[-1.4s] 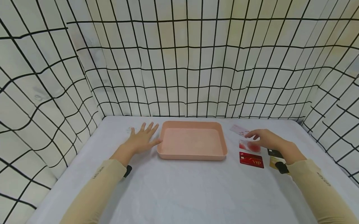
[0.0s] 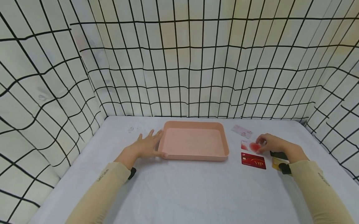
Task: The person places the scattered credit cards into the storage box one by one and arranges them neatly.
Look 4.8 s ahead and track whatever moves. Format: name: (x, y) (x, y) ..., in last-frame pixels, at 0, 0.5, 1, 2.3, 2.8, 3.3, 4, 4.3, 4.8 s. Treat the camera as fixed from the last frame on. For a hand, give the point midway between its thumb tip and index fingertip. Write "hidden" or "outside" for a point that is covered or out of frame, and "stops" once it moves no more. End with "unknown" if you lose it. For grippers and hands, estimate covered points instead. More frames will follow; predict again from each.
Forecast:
white card with red circles: (252, 147) (252, 146) (252, 146) (256, 137) (253, 130) (241, 125) (224, 121) (217, 122) (207, 122)
right hand: (249, 148) (249, 148) (249, 147) (253, 129) (253, 123) (244, 117) (226, 115) (219, 116) (209, 118)

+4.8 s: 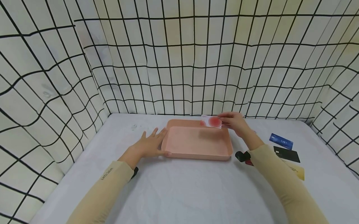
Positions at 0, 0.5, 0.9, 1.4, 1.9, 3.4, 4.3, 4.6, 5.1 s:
white card with red circles: (211, 121) (202, 120) (196, 118) (191, 124) (187, 128) (181, 132) stops
right hand: (212, 117) (203, 115) (196, 114) (190, 118) (186, 123) (180, 132) unknown

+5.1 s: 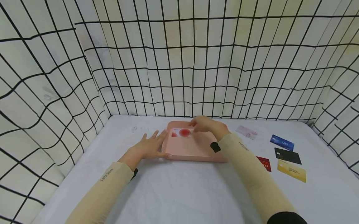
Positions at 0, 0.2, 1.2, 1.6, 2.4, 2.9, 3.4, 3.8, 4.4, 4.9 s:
right hand: (185, 128) (187, 127) (208, 119) (223, 119) (242, 130) (245, 134) (247, 136) (247, 137) (248, 137) (248, 131)

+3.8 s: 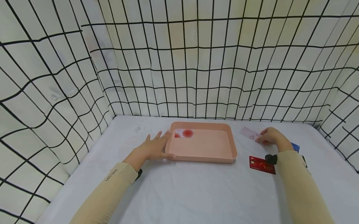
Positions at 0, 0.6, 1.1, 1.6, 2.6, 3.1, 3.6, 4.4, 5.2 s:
pale pink floral card: (251, 134) (251, 134) (250, 133) (251, 133) (253, 129) (248, 128) (239, 128) (223, 133) (211, 136)
right hand: (251, 138) (252, 138) (252, 133) (254, 131) (256, 128) (250, 126) (242, 126) (226, 130) (213, 132)

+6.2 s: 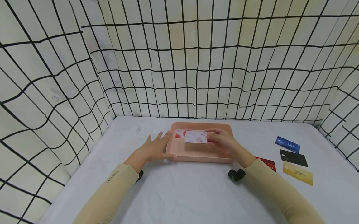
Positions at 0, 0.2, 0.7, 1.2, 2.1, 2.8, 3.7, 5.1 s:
pale pink floral card: (196, 137) (194, 137) (190, 137) (188, 136) (185, 141) stops
right hand: (199, 133) (197, 132) (193, 133) (189, 132) (186, 136) (184, 140) stops

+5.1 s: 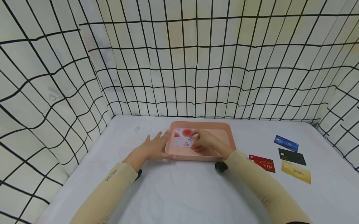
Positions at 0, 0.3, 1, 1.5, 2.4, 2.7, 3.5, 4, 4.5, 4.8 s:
right hand: (184, 140) (189, 139) (211, 140) (228, 143) (254, 159) (258, 162) (262, 165) (263, 164) (265, 162) (265, 158)

